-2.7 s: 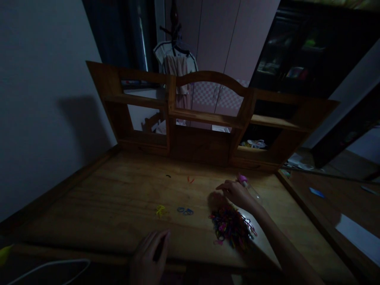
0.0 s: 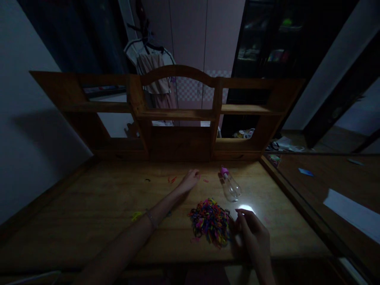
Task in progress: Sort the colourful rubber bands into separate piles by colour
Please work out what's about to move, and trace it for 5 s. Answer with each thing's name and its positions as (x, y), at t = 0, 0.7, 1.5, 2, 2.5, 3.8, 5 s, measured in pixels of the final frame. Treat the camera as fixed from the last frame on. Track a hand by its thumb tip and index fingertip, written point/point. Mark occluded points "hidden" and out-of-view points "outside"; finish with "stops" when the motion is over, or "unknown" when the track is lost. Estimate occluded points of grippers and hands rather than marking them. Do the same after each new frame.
black rubber band: hidden hidden (232, 214) (243, 209) (165, 173) (150, 179) (150, 179)
right hand: (240, 215)/(237, 213) (240, 213)/(237, 211) (236, 215)/(232, 214) (241, 210)/(242, 211) (250, 214)/(248, 212) (248, 216)/(246, 215) (246, 217)/(245, 216)

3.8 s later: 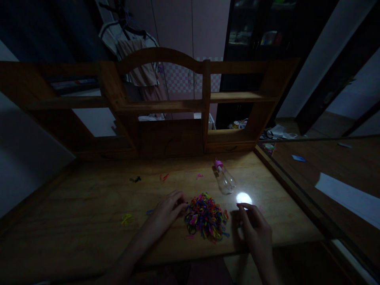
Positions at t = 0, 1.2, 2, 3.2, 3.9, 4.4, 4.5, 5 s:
black rubber band: hidden (188, 203) hidden (130, 182) stops
orange rubber band: hidden hidden hidden (185, 211) (172, 182) (163, 178) stops
right hand: (242, 209)/(240, 207) (241, 210)/(239, 208) (240, 210)/(239, 208) (239, 211)/(237, 209) (240, 211)/(237, 209) (240, 211)/(237, 209) (239, 211)/(236, 210) (229, 232)/(229, 237)

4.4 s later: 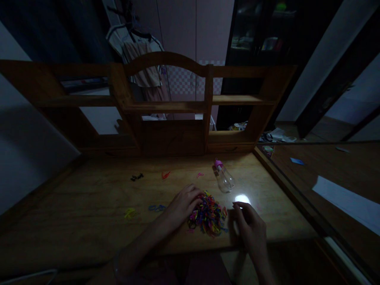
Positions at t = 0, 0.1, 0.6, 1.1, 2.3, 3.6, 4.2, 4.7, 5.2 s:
blue rubber band: (224, 230) (224, 230) (224, 228) (204, 205) (164, 214) (164, 214) hidden hidden hidden
pink rubber band: (190, 231) hidden hidden hidden (190, 227) (144, 199) (199, 172) stops
left hand: (203, 199)/(207, 198) (206, 202)/(211, 201) (199, 211)/(202, 214) (186, 231)/(189, 225) (190, 233)/(194, 229) (146, 198)/(145, 194) (201, 171)/(203, 171) (195, 209)/(200, 208) (206, 211)/(209, 210)
right hand: (238, 207)/(235, 206) (237, 207)/(235, 207) (227, 226)/(227, 232) (204, 204)/(204, 206) (237, 228)/(232, 221) (239, 229)/(235, 221) (235, 221)/(231, 216) (226, 220)/(223, 216) (230, 213)/(228, 213)

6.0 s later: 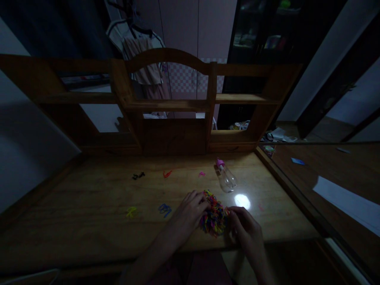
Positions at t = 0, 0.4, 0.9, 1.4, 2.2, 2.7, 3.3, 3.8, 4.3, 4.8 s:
left hand: (207, 212)/(210, 211) (208, 214)/(209, 211) (204, 209)/(207, 207) (206, 206)/(209, 199) (211, 213)/(213, 214) (206, 203)/(209, 206) (210, 213)/(213, 211) (210, 209)/(209, 210) (209, 207)/(207, 209) (201, 190)/(204, 191)

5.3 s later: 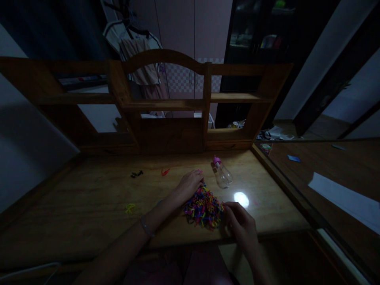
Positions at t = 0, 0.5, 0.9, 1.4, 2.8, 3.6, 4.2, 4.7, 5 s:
blue rubber band: (202, 181) (167, 194) (164, 202) (161, 204) hidden hidden hidden hidden hidden
pink rubber band: hidden hidden hidden hidden (197, 190) (194, 170) (195, 169) (195, 169) hidden
left hand: (202, 184)/(204, 185) (167, 191)/(167, 193) (167, 202)/(167, 206) (199, 190)/(201, 188) (200, 192)/(199, 191) (196, 173)/(197, 173) (190, 191)/(191, 192) (186, 213)/(186, 217) (186, 213)/(187, 218)
right hand: (229, 208)/(224, 208) (228, 208)/(224, 207) (227, 208)/(223, 207) (227, 208)/(223, 208) (227, 208)/(224, 208) (227, 209)/(224, 208) (227, 207)/(223, 207) (209, 189)/(205, 187) (207, 191)/(204, 190)

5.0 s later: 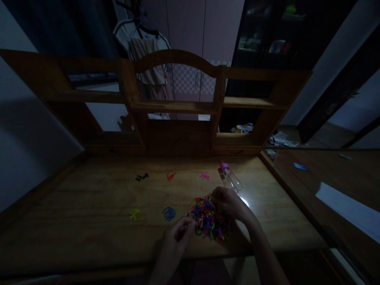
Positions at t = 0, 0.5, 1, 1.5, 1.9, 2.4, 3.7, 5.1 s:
yellow rubber band: (213, 196) (217, 194) (221, 197) (218, 204) (216, 210) (216, 207) (213, 209) (133, 217)
blue rubber band: hidden hidden hidden hidden (213, 210) (206, 206) (175, 212) (166, 214)
left hand: (195, 224)/(196, 229) (196, 223)/(197, 228) (196, 224)/(197, 228) (202, 214)/(204, 213) (212, 210)/(215, 208) (204, 206)/(205, 205) (173, 209)/(173, 211) (179, 230)/(182, 232)
right hand: (216, 199)/(213, 198) (219, 194)/(217, 194) (222, 200)/(220, 193) (220, 208)/(216, 198) (215, 214)/(213, 205) (218, 212)/(214, 205) (212, 210)/(213, 209) (230, 209)/(230, 203)

